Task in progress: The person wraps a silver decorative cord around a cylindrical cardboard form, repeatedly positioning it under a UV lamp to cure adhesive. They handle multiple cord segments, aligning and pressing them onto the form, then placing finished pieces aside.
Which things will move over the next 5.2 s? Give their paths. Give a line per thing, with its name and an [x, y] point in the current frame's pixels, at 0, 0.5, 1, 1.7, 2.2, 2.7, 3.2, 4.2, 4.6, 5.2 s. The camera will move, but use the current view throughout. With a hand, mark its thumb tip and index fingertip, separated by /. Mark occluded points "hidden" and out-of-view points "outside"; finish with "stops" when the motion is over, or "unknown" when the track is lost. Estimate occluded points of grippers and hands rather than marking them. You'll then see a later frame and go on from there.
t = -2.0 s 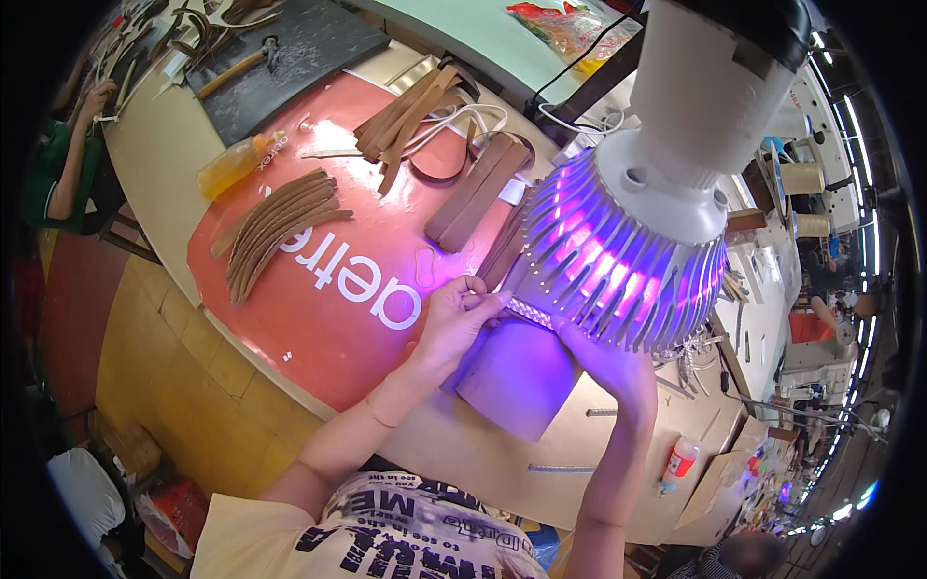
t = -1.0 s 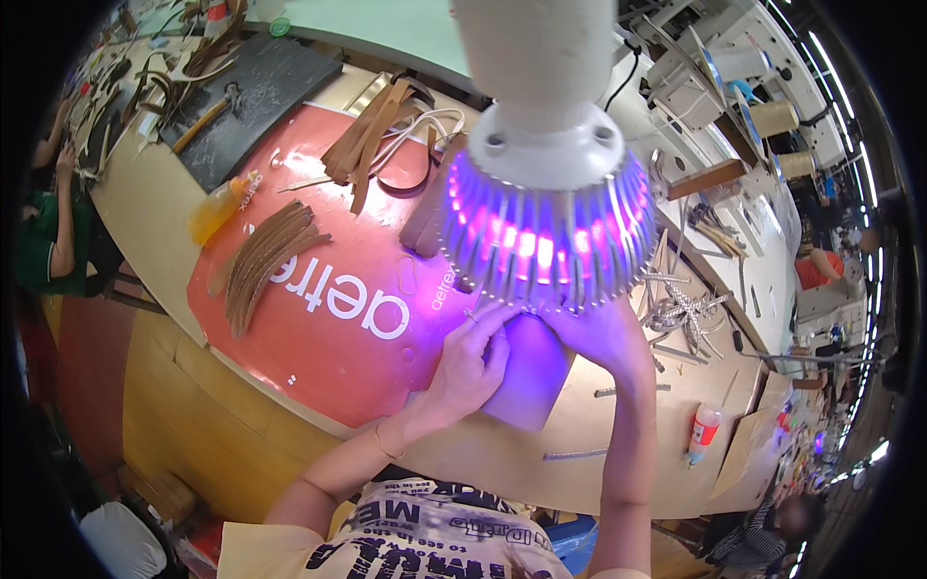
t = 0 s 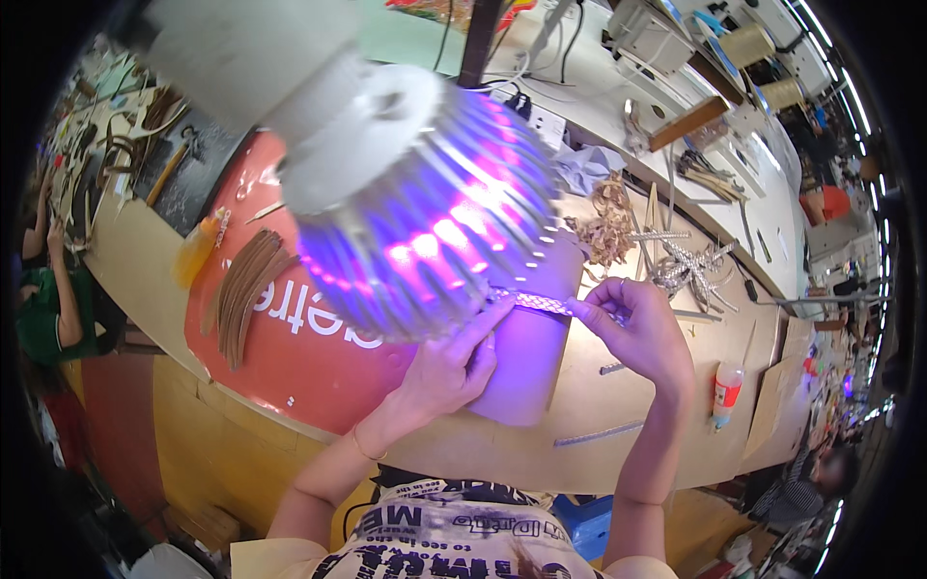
silver braided cord: [539, 303] [527, 305] [520, 304] [529, 305] [535, 304] [528, 305] [523, 305] [516, 309] [538, 310] [530, 307]
brown leather strip: [537, 311] [525, 313] [518, 312] [527, 313] [533, 312] [526, 313] [521, 313] [519, 304] [536, 315] [527, 314]
left hand: [482, 341]/[505, 300] [469, 336]/[491, 295] [458, 333]/[476, 292] [503, 359]/[528, 314] [511, 356]/[526, 313] [510, 366]/[527, 312] [512, 366]/[536, 310] [508, 359]/[532, 310] [507, 354]/[541, 306] [502, 346]/[497, 280]
right hand: [571, 304]/[586, 313] [565, 311]/[572, 331] [558, 313]/[560, 329] [565, 322]/[565, 332] [574, 318]/[576, 330] [562, 322]/[560, 331] [551, 324]/[548, 335] [540, 324]/[533, 335] [565, 333]/[582, 319] [519, 374]/[561, 313]

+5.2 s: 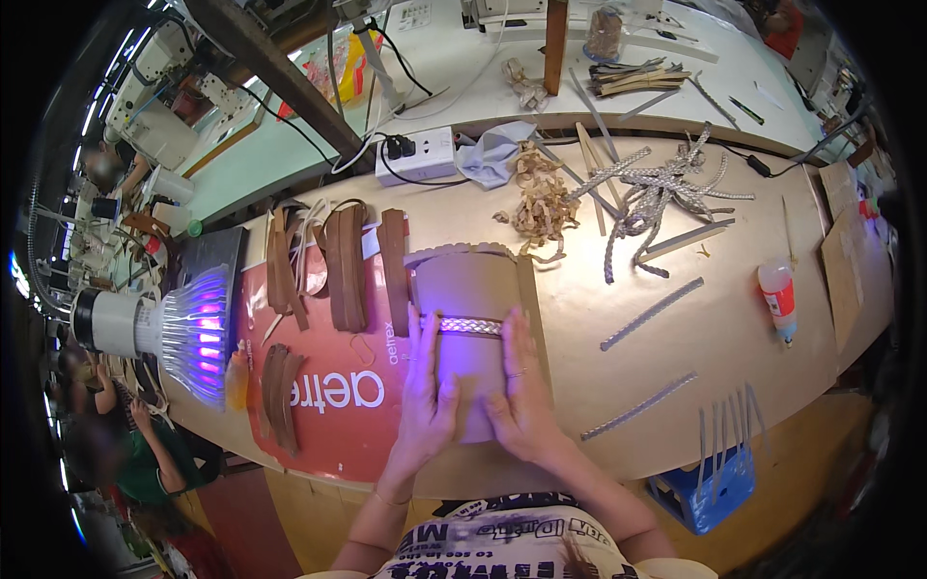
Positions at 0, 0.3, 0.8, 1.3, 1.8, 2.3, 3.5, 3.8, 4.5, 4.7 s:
silver braided cord: [469, 326] [481, 329] [477, 322] [472, 382] [444, 423] [340, 382] hidden hidden hidden hidden
brown leather strip: [469, 333] [480, 336] [477, 329] [466, 379] [443, 431] [343, 384] hidden hidden hidden hidden
silver braided cord: [640, 407] [640, 407] [640, 407] [640, 407] [640, 407] [640, 407] [644, 400] [642, 395] [653, 385] [653, 384]
left hand: [455, 372]/[430, 314] [452, 372]/[423, 316] [454, 364]/[434, 316] [458, 411]/[445, 391] [437, 457]/[444, 441] [344, 414]/[340, 403] [347, 393]/[329, 372] [372, 389]/[360, 368] [376, 384]/[370, 362] [377, 385]/[370, 364]
right hand: [478, 392]/[512, 315] [494, 381]/[531, 322] [510, 364]/[530, 310] [490, 362]/[493, 366] [438, 400]/[452, 404] [548, 299]/[541, 285] [615, 424]/[605, 405] [621, 416]/[618, 403] [631, 408]/[633, 402] [635, 403]/[636, 397]

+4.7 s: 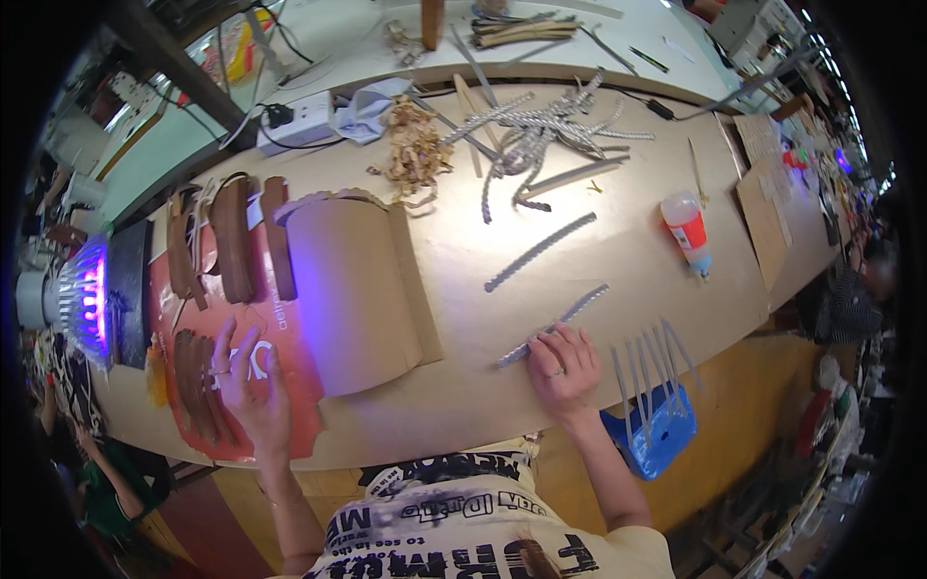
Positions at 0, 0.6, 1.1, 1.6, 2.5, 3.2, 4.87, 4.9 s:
silver braided cord: [553, 324] [492, 314] [502, 309] [509, 311] [545, 300] [483, 273] [300, 113] [307, 109]
brown leather strip: hidden hidden hidden hidden [407, 409] [346, 289] [306, 302] [308, 301]
left hand: [267, 352]/[257, 331] [246, 220]/[244, 207] [292, 189]/[290, 174] [297, 187]/[291, 183] [381, 380]/[396, 363] [297, 306]/[302, 291] [240, 312]/[242, 299] [246, 312]/[245, 297]
right hand: [538, 347]/[536, 340] [470, 303]/[466, 288] [482, 296]/[476, 288] [491, 294]/[488, 284] [533, 280]/[527, 274] [469, 287]/[466, 281] [262, 144]/[276, 136] [270, 141]/[283, 133]

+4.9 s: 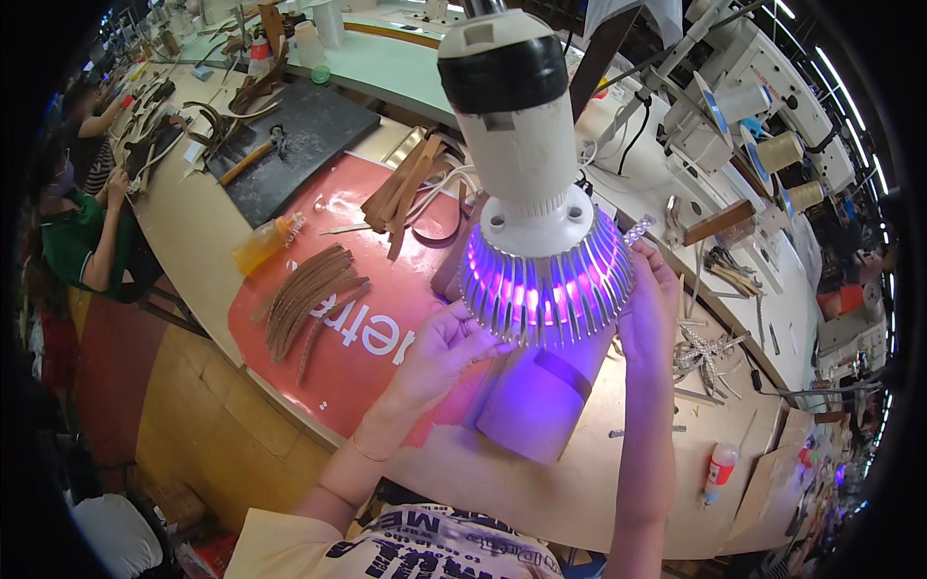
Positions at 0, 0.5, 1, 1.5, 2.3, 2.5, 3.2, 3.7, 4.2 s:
silver braided cord: [636, 232] [604, 299] [562, 373] [566, 357] [559, 367] [555, 366] hidden hidden hidden
left hand: [485, 322]/[492, 309] [527, 343]/[527, 313] [527, 367]/[537, 331] [538, 344]/[547, 316] [548, 370]/[541, 353] [546, 367]/[550, 341] [535, 362]/[540, 355] [535, 363]/[540, 354] [528, 356]/[528, 356]
right hand: [626, 243]/[626, 240] [601, 326]/[626, 283] [566, 396]/[573, 379] [576, 373]/[570, 364] [587, 372]/[582, 381] [572, 376]/[569, 385] [558, 362]/[567, 368] stops

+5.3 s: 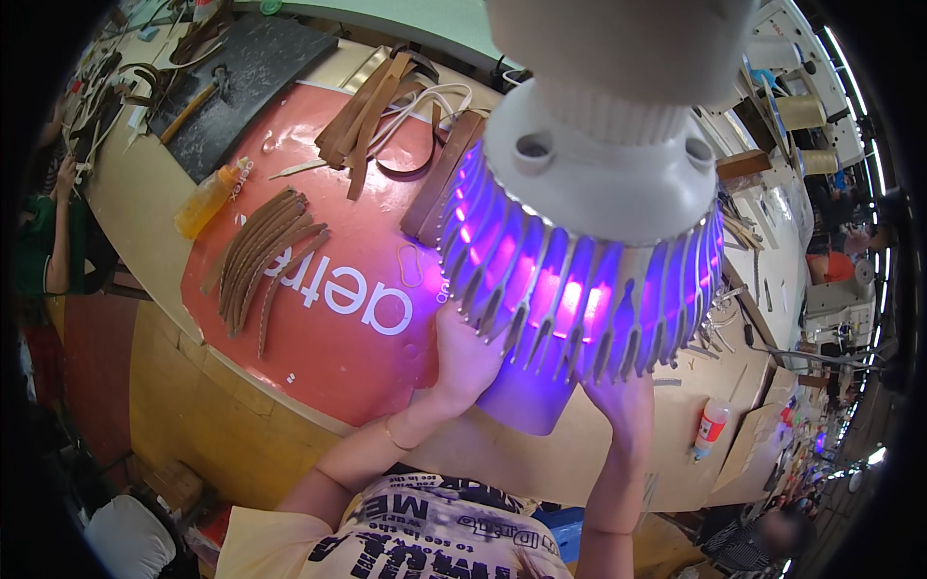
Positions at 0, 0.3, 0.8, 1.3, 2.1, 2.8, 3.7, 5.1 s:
silver braided cord: hidden hidden [559, 327] [551, 329] [554, 339] [562, 339] [554, 337] [543, 342]
left hand: [517, 314]/[514, 288] [509, 325]/[523, 297] [512, 341]/[540, 316] [503, 338]/[531, 316] [491, 361]/[555, 336] [496, 367]/[557, 345] [490, 366]/[552, 345] [484, 375]/[547, 347]
right hand: [566, 333]/[573, 338] [560, 328]/[569, 331] [584, 347]/[597, 357] [578, 349]/[584, 358] [585, 359]/[573, 371] [600, 356]/[593, 365] [589, 358]/[579, 364] [562, 358]/[559, 372]

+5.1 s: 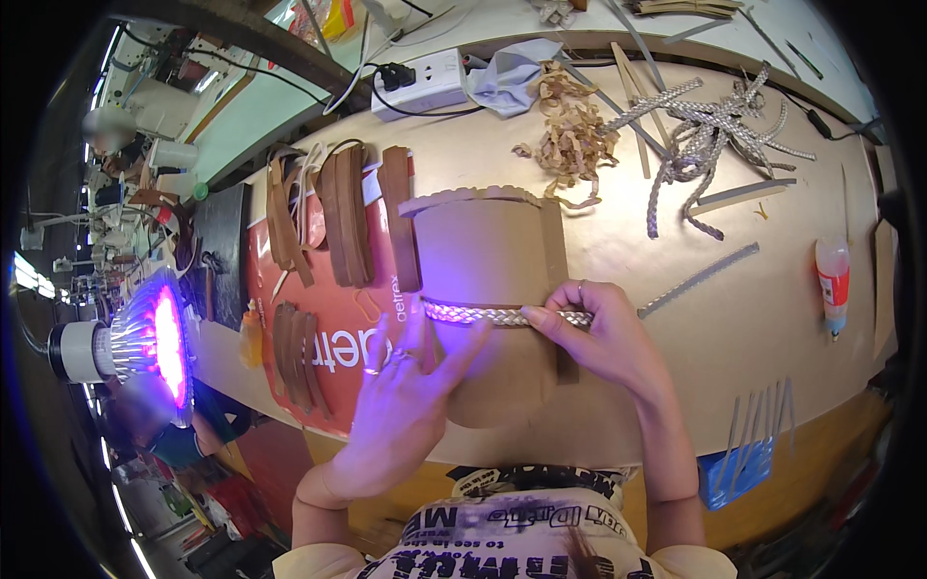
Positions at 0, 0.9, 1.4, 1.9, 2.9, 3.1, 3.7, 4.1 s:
brown leather strip: [490, 307] [492, 314] [496, 314] [494, 315] [482, 328] [483, 311] [504, 308] [483, 294]
left hand: [430, 379]/[480, 323] [505, 407]/[480, 326] [509, 407]/[476, 325] [509, 407]/[477, 326] [489, 383]/[455, 315] [479, 384]/[436, 309] [462, 305]/[451, 279] [438, 309]/[406, 283]
right hand: [532, 316]/[551, 328] [535, 310]/[555, 320] [536, 305]/[549, 323] [533, 302]/[539, 326] [481, 402]/[511, 307] [508, 384]/[548, 294] [547, 385]/[585, 282] [534, 312]/[531, 289]

